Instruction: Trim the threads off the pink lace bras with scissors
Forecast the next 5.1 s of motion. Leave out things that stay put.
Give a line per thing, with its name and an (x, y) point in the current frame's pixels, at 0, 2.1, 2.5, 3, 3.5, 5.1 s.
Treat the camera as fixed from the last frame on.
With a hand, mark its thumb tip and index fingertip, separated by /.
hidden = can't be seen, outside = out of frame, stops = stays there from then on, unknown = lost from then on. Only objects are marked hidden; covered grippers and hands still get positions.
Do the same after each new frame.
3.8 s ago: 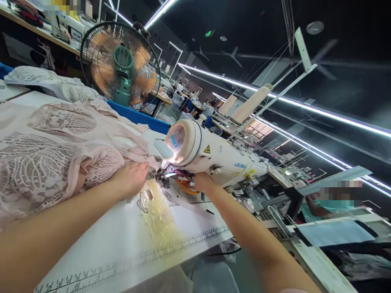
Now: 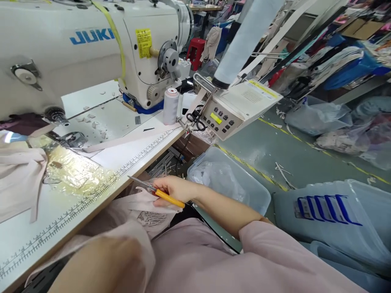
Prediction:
scissors with orange and red handles: (158, 192) (125, 240) (136, 220) (137, 221) (132, 222) (139, 196)
pink lace bra: (131, 221) (94, 270) (96, 250) (96, 249) (96, 248) (125, 235)
left hand: (136, 246)/(134, 258) (110, 278)/(113, 273) (119, 236)/(125, 249) (120, 232)/(125, 233) (121, 231)/(123, 235) (108, 234)/(101, 237)
right hand: (153, 214)/(161, 198) (102, 277)/(129, 238) (121, 246)/(137, 223) (118, 240)/(139, 221) (116, 242)/(142, 220) (144, 219)/(143, 209)

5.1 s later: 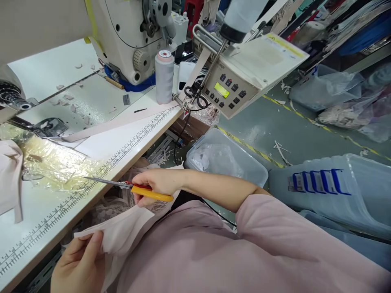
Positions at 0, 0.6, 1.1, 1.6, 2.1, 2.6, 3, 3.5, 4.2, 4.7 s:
scissors with orange and red handles: (133, 188) (133, 190) (133, 197) (143, 196) (131, 206) (124, 226) (127, 214) (120, 219) (130, 225) (134, 220)
pink lace bra: (122, 228) (116, 234) (111, 242) (108, 248) (111, 243) (106, 257) (102, 254) (95, 258) (93, 256) (94, 251)
left hand: (104, 228)/(98, 230) (93, 235)/(92, 242) (99, 243)/(99, 238) (108, 240)/(110, 231) (95, 255)/(96, 256) (101, 279)/(92, 252) (112, 242)/(114, 253) (94, 249)/(96, 263) (91, 254)/(101, 252) (98, 248)/(104, 251)
right hand: (141, 211)/(139, 201) (134, 215)/(134, 205) (137, 215)/(135, 208) (140, 220)/(144, 205) (128, 226)/(131, 210) (132, 234)/(129, 229) (112, 258)/(123, 223) (100, 265)/(118, 230) (108, 262)/(122, 226) unknown

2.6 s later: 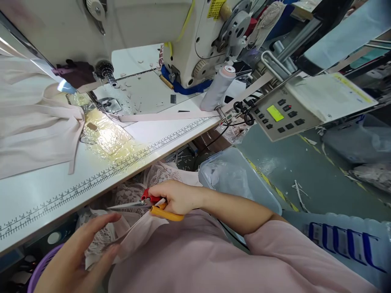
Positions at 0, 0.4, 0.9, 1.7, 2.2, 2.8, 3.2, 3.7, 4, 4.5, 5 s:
scissors with orange and red handles: (150, 205) (159, 195) (153, 197) (166, 204) (168, 202) (169, 200) (176, 199) (197, 191) (191, 201) (192, 206) (191, 205)
pink lace bra: (131, 226) (133, 222) (128, 223) (132, 219) (134, 215) (141, 213) (149, 208) (146, 207) (144, 209) stops
left hand: (124, 243)/(117, 218) (142, 214)/(139, 225) (131, 214)/(125, 228) (135, 216)/(135, 219) (140, 213)/(139, 219) (146, 212)/(145, 214) (159, 210)/(157, 217) (162, 209)/(162, 219) (162, 209)/(163, 220) (162, 211)/(160, 223) (161, 209)/(157, 221)
right hand: (155, 215)/(155, 209) (144, 228)/(152, 202) (135, 229)/(147, 206) (148, 228)/(156, 204) unknown

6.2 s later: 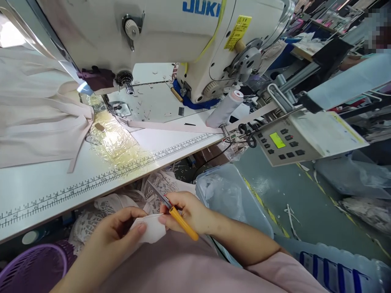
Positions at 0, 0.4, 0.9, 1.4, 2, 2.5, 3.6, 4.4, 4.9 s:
scissors with orange and red handles: (171, 208) (170, 212) (187, 214) (190, 219) (191, 220) (191, 220) (186, 225) (184, 206) (163, 220)
pink lace bra: (144, 220) (141, 218) (142, 215) (141, 216) (141, 216) (140, 218) (139, 220) (142, 221) (133, 230)
left hand: (149, 221)/(148, 222) (161, 228)/(161, 231) (159, 224)/(159, 234) (159, 228)/(158, 239) (160, 229)/(158, 240) (159, 236)/(153, 246) (159, 235)/(154, 247) (153, 227)/(150, 238) (143, 229)/(144, 234)
right hand: (155, 233)/(170, 218) (155, 232)/(178, 216) (192, 248)/(198, 214) (194, 245)/(203, 220) (195, 252)/(204, 223) (196, 252)/(205, 223) (190, 256)/(198, 227) (176, 242)/(191, 211) (146, 243)/(163, 224)

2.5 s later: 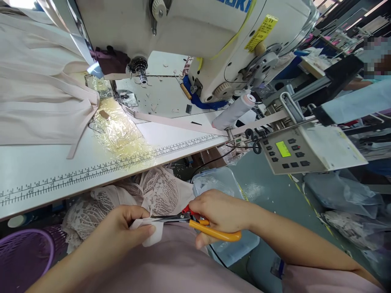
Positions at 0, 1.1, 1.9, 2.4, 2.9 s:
scissors with orange and red handles: (189, 218) (183, 223) (185, 204) (164, 217) (161, 225)
pink lace bra: (139, 212) (138, 213) (141, 215) (132, 224) (125, 235)
left hand: (158, 232)/(151, 241) (157, 231)/(151, 243) (153, 222)/(148, 233) (141, 223)/(142, 229) (133, 237)/(134, 238)
right hand: (193, 251)/(203, 223) (186, 253)/(195, 226) (176, 239)/(191, 209) (145, 238)/(162, 220) (139, 251)/(165, 227)

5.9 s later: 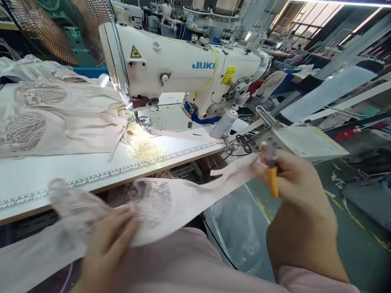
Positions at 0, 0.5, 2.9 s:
scissors with orange and red handles: (270, 167) (189, 185) (131, 161)
pink lace bra: (125, 216) (151, 207) (133, 211)
pink lace bra: (49, 133) (49, 133) (18, 231)
right hand: (247, 165)/(262, 170) (189, 189)/(194, 189) (119, 187)/(131, 177)

